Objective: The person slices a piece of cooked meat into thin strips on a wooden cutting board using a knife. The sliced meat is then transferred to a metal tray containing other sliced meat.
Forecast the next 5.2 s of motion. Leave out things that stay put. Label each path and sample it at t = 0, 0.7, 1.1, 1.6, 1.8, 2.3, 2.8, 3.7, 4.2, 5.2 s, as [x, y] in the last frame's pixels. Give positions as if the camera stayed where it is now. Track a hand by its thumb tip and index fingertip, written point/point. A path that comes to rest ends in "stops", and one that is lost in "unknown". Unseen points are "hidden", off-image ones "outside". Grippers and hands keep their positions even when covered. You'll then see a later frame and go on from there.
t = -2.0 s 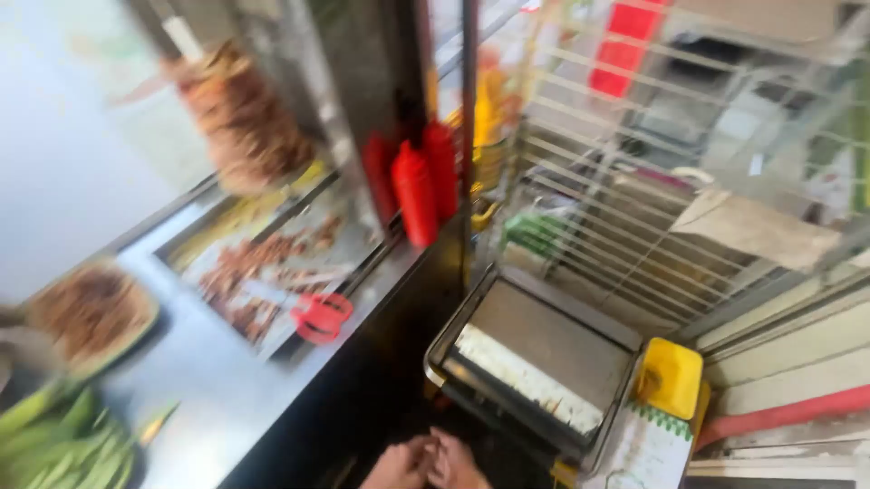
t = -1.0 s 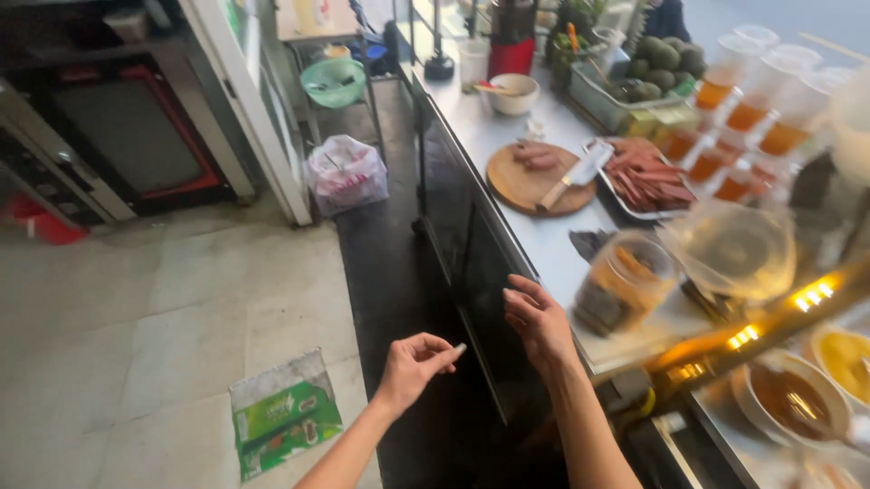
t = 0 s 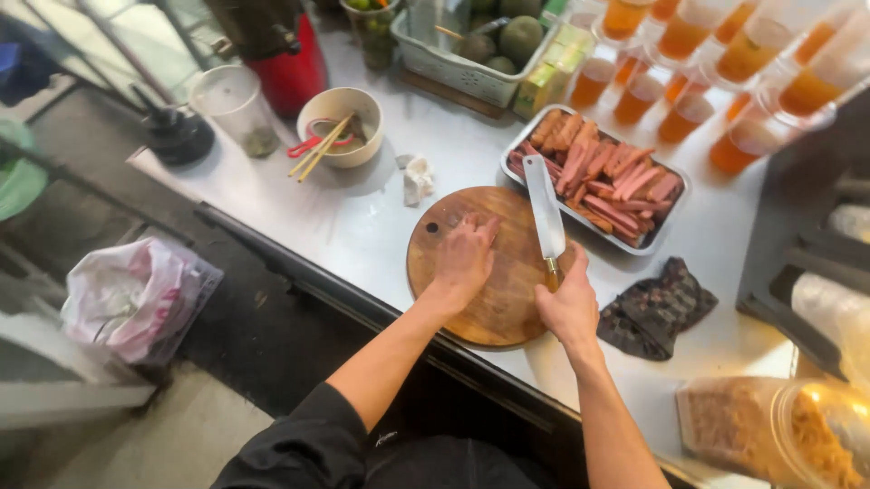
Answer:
kitchen knife with wooden handle: [546, 224] [531, 295] [520, 292] [517, 284] [517, 285] [516, 288] [516, 303] [515, 297] [512, 291] [511, 314]
cooked sausage: [489, 231] [507, 278] [510, 279] [511, 278] [509, 276] [507, 277] [506, 275] [501, 264] [498, 260] [527, 259]
left hand: [493, 252]/[498, 223] [503, 271]/[507, 250] [502, 272]/[510, 254] [502, 275]/[510, 255] [501, 274]/[509, 255] [500, 275]/[508, 256] [498, 272]/[509, 252] [498, 269]/[506, 250] [501, 274]/[506, 250] [527, 258]/[519, 253]
right hand: [541, 289]/[574, 243] [517, 334]/[523, 322] [523, 329]/[522, 319] [509, 324]/[510, 314] [507, 322]/[508, 312] [504, 325]/[507, 315] [503, 344]/[511, 334] [502, 324]/[504, 323] [501, 320]/[502, 316] [505, 332]/[514, 315]

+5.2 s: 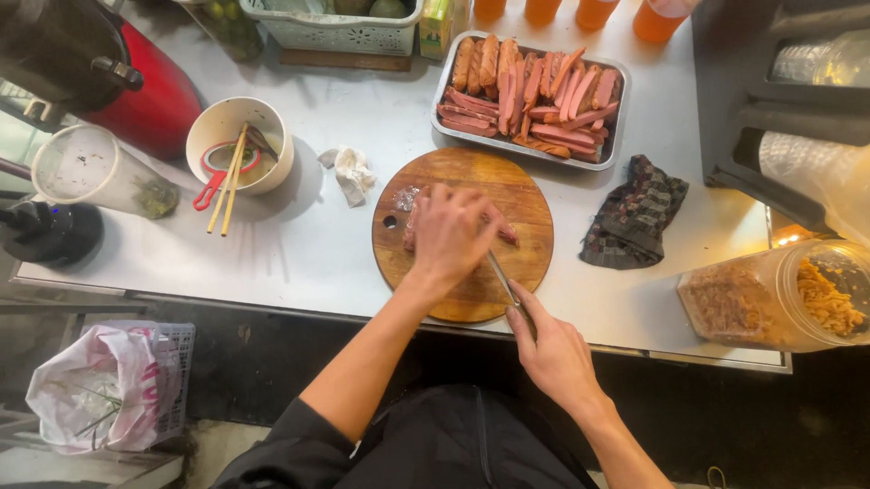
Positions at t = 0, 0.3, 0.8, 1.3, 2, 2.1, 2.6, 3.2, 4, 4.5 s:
kitchen knife with wooden handle: [503, 281] [487, 284] [489, 259] [494, 251] [486, 253] [483, 249] [477, 248] [488, 264] [482, 251] [479, 246]
cooked sausage: [412, 228] [411, 211] [466, 242] [477, 239] [472, 239] stops
left hand: [499, 221]/[489, 218] [426, 195]/[415, 226] [461, 245]/[458, 227] [473, 243]/[470, 224] [463, 247]/[466, 227] stops
right hand: [509, 312]/[509, 286] [511, 337]/[504, 317] [510, 305]/[498, 296] [516, 300]/[513, 285] [505, 301]/[502, 283] [503, 300]/[501, 281] [499, 300]/[495, 282] [506, 319]/[503, 303] [498, 299]/[494, 291] [493, 295]/[495, 286]

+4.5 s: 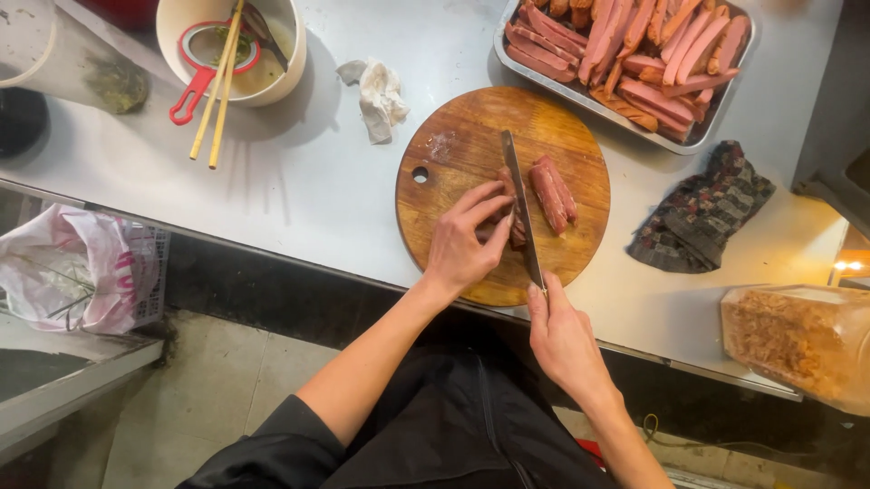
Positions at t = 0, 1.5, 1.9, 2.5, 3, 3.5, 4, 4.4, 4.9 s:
kitchen knife with wooden handle: [526, 224] [558, 261] [742, 243] [723, 272] [725, 264] [526, 271] [511, 256] [502, 254] [499, 263]
cooked sausage: [514, 211] [528, 197] stops
scored cooked sausage: hidden hidden hidden [732, 61] [857, 14] [440, 152] [489, 229] stops
left hand: [513, 219]/[513, 200] [553, 228]/[554, 224] [776, 33]/[740, 42] [770, 46]/[747, 13] outside [446, 107]/[429, 106] [484, 225]/[477, 197] [486, 233]/[486, 208] [483, 233]/[484, 207]
right hand: [534, 289]/[532, 272] [574, 317]/[565, 276] [706, 313]/[714, 273] [690, 335]/[700, 306] [696, 334]/[701, 299] [565, 335]/[542, 301] [524, 325]/[516, 289] [515, 328]/[511, 299] [508, 337]/[506, 308]

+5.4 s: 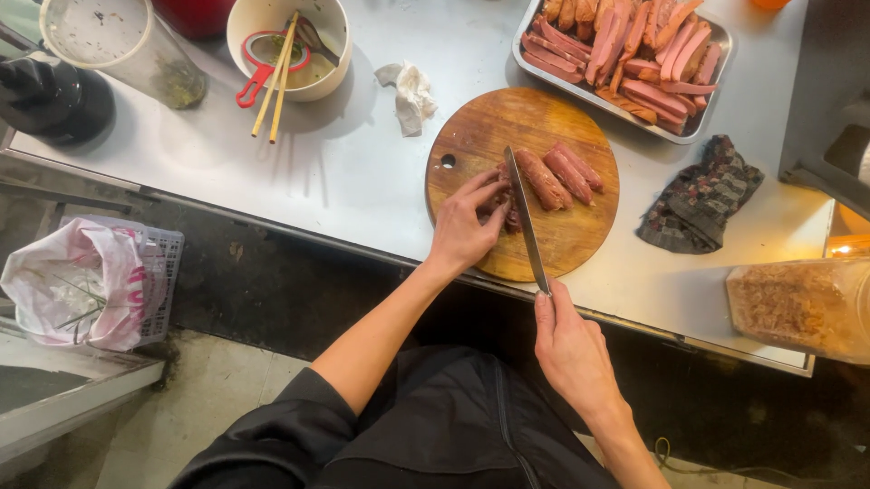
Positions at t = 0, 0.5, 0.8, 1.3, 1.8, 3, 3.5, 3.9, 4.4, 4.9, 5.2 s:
kitchen knife with wooden handle: [529, 234] [526, 222] [521, 213] [531, 242] [553, 221] [523, 229] [522, 229] [523, 228] [526, 238] [523, 224] [522, 219]
left hand: [506, 205]/[511, 183] [507, 202]/[511, 179] [505, 201]/[507, 178] [508, 206]/[507, 187] [550, 213]/[536, 186] [504, 208]/[499, 188] stops
right hand: [541, 298]/[538, 284] [536, 282]/[533, 267] [530, 272]/[528, 271] [541, 300]/[533, 286] [554, 277]/[564, 244] [536, 288]/[533, 268] [535, 287]/[530, 266] [537, 287]/[531, 267] [541, 299]/[533, 280] [535, 280]/[526, 266] [533, 272]/[527, 260]

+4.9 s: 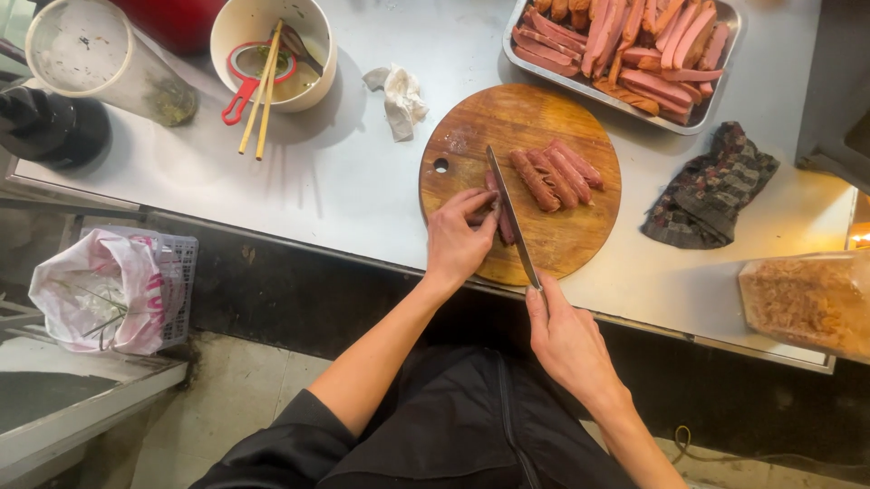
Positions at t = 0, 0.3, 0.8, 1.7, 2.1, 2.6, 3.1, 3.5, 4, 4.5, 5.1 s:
kitchen knife with wooden handle: [517, 231] [516, 225] [511, 234] [529, 245] [537, 273] [523, 235] [516, 231] stops
left hand: [499, 209]/[496, 191] [497, 209]/[496, 190] [493, 208]/[492, 194] [506, 241]/[502, 203] [503, 239]/[497, 197] [502, 225]/[496, 189] [503, 223]/[499, 189] [503, 225]/[499, 189] [503, 224]/[499, 190] [502, 223]/[498, 189] [505, 237]/[505, 207]
right hand: [529, 290]/[521, 273] [528, 281]/[523, 266] [522, 292]/[517, 272] [542, 306]/[537, 281] [559, 342]/[553, 314] [534, 297]/[531, 269] [529, 288]/[526, 263] [528, 291]/[527, 265] [525, 289]/[524, 266] stops

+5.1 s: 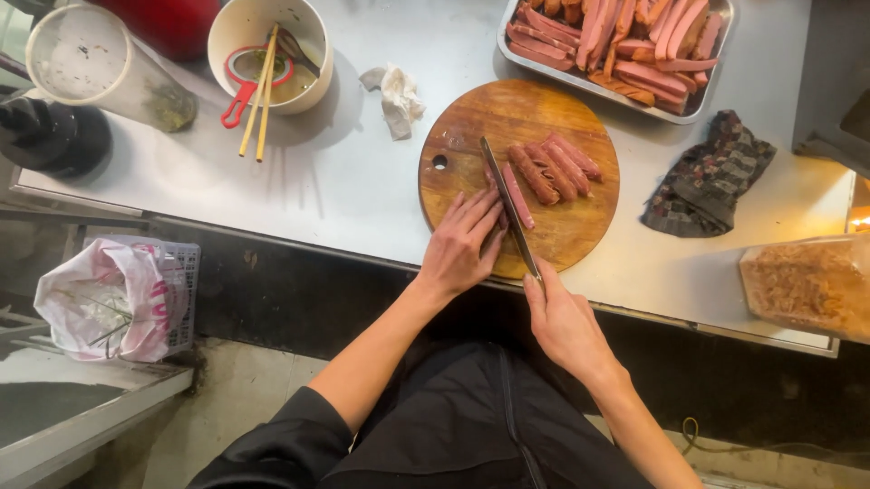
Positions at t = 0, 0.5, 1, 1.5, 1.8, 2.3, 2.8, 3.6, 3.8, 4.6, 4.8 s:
kitchen knife with wooden handle: [514, 221] [528, 245] [544, 248] [517, 257] [542, 243] [518, 227] [514, 229] [517, 240] [514, 236] [529, 263] [528, 251]
scored cooked sausage: [504, 196] [507, 197] [528, 217] [528, 217] [522, 183] [497, 204] stops
left hand: [507, 231]/[506, 202] [506, 233]/[508, 205] [541, 170]/[561, 153] [554, 193]/[561, 180] [534, 166]/[529, 144] [493, 207]/[490, 187] [497, 210]/[495, 187] [495, 208]/[495, 187] [494, 208]/[494, 187] [499, 223]/[490, 185] [497, 225]/[488, 188]
right hand: [524, 279]/[521, 258] [545, 306]/[540, 283] [555, 298]/[553, 262] [545, 311]/[534, 280] [557, 287]/[547, 262] [532, 279]/[528, 255] [530, 287]/[528, 260] [533, 301]/[529, 276] [531, 295]/[525, 272] [552, 330]/[545, 305] [551, 314]/[545, 289]

